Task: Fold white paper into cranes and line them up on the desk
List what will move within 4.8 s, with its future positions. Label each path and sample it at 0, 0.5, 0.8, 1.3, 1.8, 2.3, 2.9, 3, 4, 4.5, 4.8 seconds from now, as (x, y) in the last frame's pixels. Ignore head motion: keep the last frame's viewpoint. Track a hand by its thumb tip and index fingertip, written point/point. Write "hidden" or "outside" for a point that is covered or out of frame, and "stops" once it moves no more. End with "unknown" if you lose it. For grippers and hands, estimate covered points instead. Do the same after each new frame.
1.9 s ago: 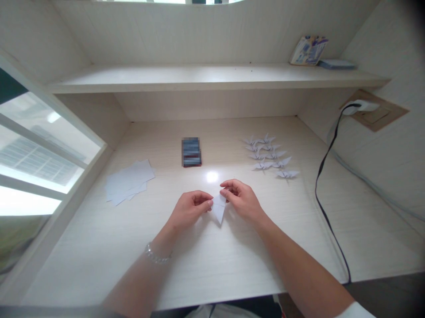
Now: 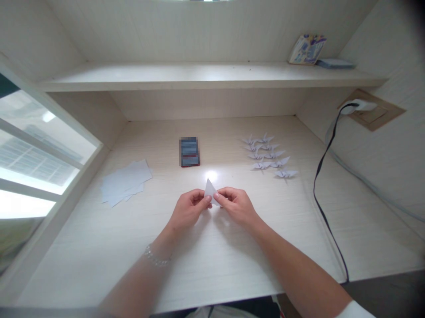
folded white paper: (211, 190) (208, 192) (208, 192) (209, 190) (209, 193) (213, 195) (215, 207) (217, 207) (217, 208) (217, 201) (217, 201)
left hand: (211, 199)/(212, 199) (208, 194)/(209, 197) (206, 194)/(208, 195) (208, 195)/(211, 193) (214, 200)/(211, 185) (214, 205)/(211, 179) (209, 198)/(210, 192) (209, 199)/(210, 193) (209, 200)/(208, 199) stops
right hand: (217, 196)/(213, 200) (218, 193)/(213, 197) (218, 196)/(213, 198) (215, 199)/(209, 196) (217, 199)/(211, 196) (219, 197)/(213, 190) (214, 202)/(212, 195) (213, 202)/(212, 196) (214, 204)/(210, 200) (217, 198)/(212, 195) (216, 198)/(214, 191)

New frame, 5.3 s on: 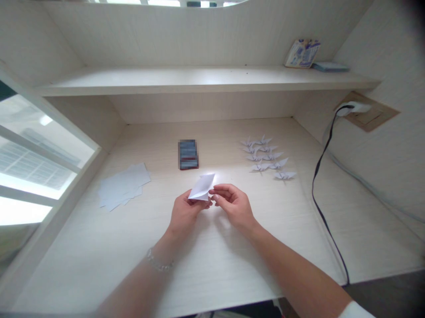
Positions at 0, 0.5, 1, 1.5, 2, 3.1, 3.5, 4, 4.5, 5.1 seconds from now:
folded white paper: (202, 188) (204, 183) (213, 187) (212, 191) (212, 190) (211, 199) (212, 198) (213, 203) stops
left hand: (211, 201)/(208, 196) (203, 194)/(194, 181) (210, 201)/(216, 200) (211, 202)/(212, 192) (212, 201)/(211, 196) (210, 199)/(206, 194) (212, 199)/(209, 196) (213, 202)/(214, 193) stops
right hand: (216, 196)/(215, 188) (222, 190)/(219, 187) (221, 198)/(213, 196) (216, 200)/(214, 201) (216, 195)/(218, 192) (215, 196)/(215, 192) (215, 196)/(216, 192) (215, 197)/(214, 192) (215, 197)/(213, 191) (218, 193)/(215, 189)

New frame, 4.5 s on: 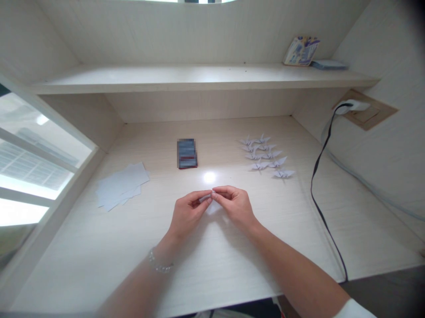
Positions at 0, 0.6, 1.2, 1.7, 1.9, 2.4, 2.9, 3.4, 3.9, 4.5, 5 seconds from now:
folded white paper: (212, 202) (214, 203) (214, 205) (214, 205) (213, 206) (213, 206) (214, 199) (214, 198) stops
left hand: (212, 200)/(213, 193) (212, 201)/(213, 193) (212, 201)/(213, 195) (212, 201)/(212, 196) (212, 200)/(213, 196) (212, 201)/(214, 195) (215, 204)/(213, 201) (214, 203)/(212, 207) (216, 202)/(216, 207) (215, 202)/(213, 209) (213, 200)/(212, 206)
right hand: (214, 195)/(212, 190) (217, 192)/(214, 188) (217, 193)/(216, 190) (216, 193)/(214, 191) (213, 198)/(213, 192) (213, 197)/(213, 192) (218, 190)/(221, 189) (219, 189)/(222, 188) (222, 187)/(225, 187) stops

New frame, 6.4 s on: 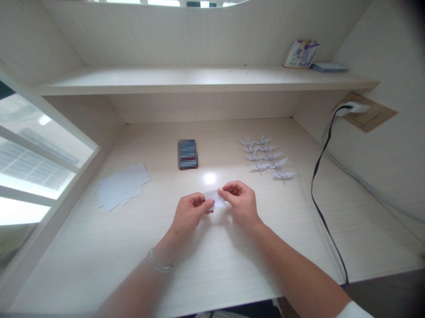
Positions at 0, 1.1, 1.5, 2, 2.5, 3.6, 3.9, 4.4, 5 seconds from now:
folded white paper: (214, 200) (213, 207) (212, 205) (210, 203) (207, 195) (208, 196) (208, 196) (208, 196) (208, 202)
left hand: (215, 202)/(211, 208) (214, 204)/(214, 208) (213, 202)/(214, 206) (212, 200)/(212, 204) (206, 196)/(207, 198) stops
right hand: (220, 191)/(225, 189) (214, 199)/(215, 190) (214, 199)/(213, 192) (212, 197)/(212, 198) (207, 205)/(210, 204) (212, 195)/(215, 199) (214, 193)/(215, 198) (213, 192)/(215, 195) (211, 196)/(212, 198)

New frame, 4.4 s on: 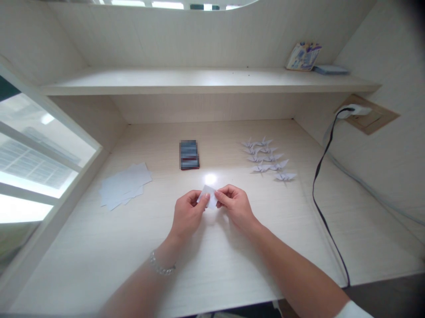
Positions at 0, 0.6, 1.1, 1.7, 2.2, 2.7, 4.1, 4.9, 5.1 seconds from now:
folded white paper: (209, 196) (209, 203) (208, 206) (209, 206) (209, 206) (207, 202) (209, 200) (209, 204) (209, 205)

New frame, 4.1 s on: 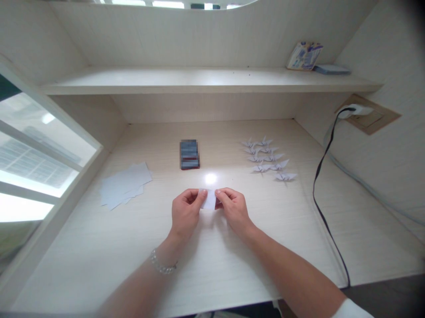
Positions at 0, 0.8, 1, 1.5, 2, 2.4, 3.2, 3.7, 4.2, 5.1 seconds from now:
folded white paper: (210, 200) (209, 203) (209, 204) (210, 193) (208, 194) (210, 194) (214, 192) (212, 193) (211, 196) (205, 197)
left hand: (206, 194)/(206, 195) (208, 196)/(208, 197) (209, 196)/(209, 197) (216, 204)/(212, 200) (216, 204)/(211, 201) (211, 200)/(209, 196) (207, 194)/(209, 196) (209, 197)/(209, 206) (211, 198)/(212, 205) (203, 193)/(202, 196)
right hand: (217, 191)/(213, 199) (213, 195)/(213, 199) (212, 196)/(211, 200) (218, 191)/(217, 194) (216, 192)/(216, 195) (217, 191)/(216, 194) (221, 189)/(219, 192) (219, 190)/(218, 193) (218, 191)/(217, 195) (208, 204)/(213, 210)

